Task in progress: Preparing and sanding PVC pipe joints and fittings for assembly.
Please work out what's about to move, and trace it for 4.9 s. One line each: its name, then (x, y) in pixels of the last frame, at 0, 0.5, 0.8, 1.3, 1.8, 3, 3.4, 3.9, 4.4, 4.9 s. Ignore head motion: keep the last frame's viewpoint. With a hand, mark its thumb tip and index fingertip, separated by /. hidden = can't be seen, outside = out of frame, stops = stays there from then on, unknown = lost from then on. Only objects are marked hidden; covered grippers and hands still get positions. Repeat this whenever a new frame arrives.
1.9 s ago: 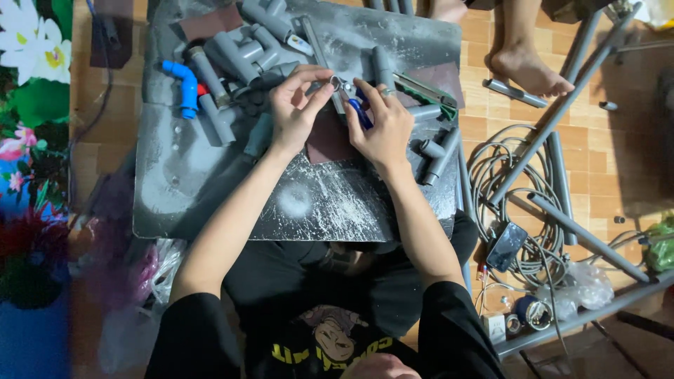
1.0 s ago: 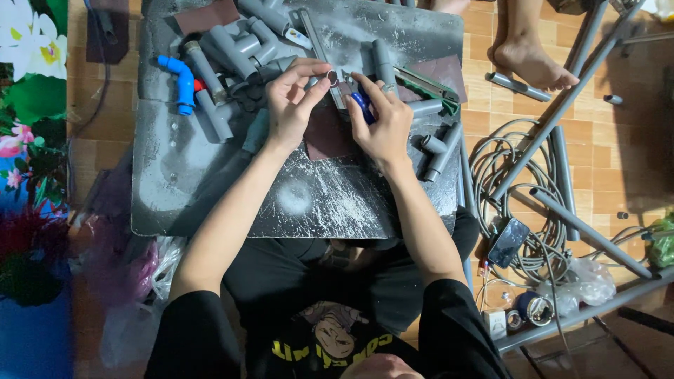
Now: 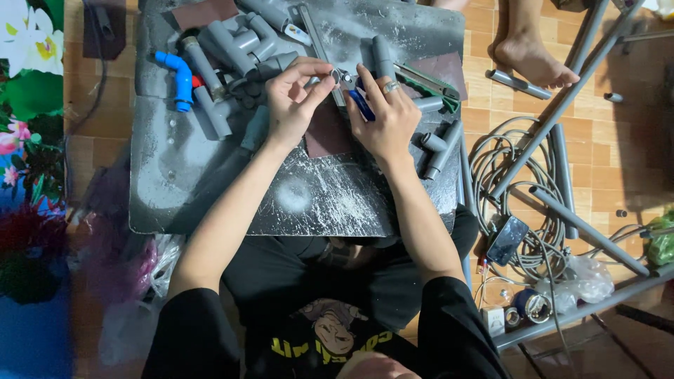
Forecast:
left hand: (330, 83)/(330, 72) (331, 83)/(330, 71) (330, 80)/(330, 69) (330, 82)/(330, 70) (324, 78)/(328, 70) (319, 75)/(322, 66) (315, 77)/(326, 66) (325, 79)/(327, 58) (330, 83)/(332, 66) (333, 88)/(333, 71)
right hand: (348, 94)/(360, 64) (349, 97)/(360, 67) (350, 97)/(360, 69) (349, 97)/(359, 68) (344, 98)/(352, 72) (350, 97)/(355, 83) (344, 99)/(350, 84) (346, 98)/(357, 70) stops

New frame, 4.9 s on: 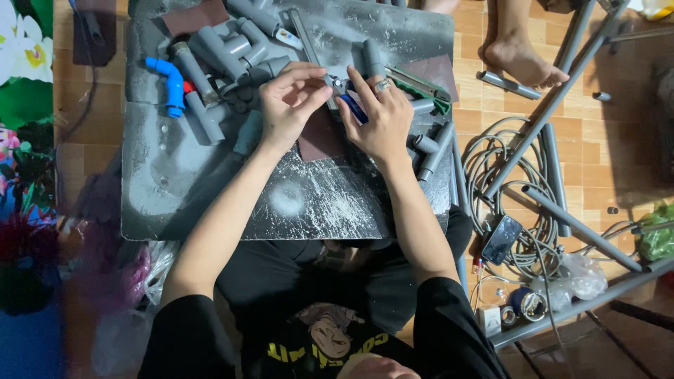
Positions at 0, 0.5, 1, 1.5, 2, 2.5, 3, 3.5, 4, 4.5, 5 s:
right hand: (339, 99)/(349, 66) (340, 100)/(351, 66) (340, 99)/(352, 69) (340, 99)/(350, 70) (345, 96)/(344, 82) (339, 98)/(353, 67) (336, 100)/(346, 77) (338, 97)/(351, 69) (337, 96)/(350, 66) (337, 96)/(351, 67) (336, 99)/(346, 76)

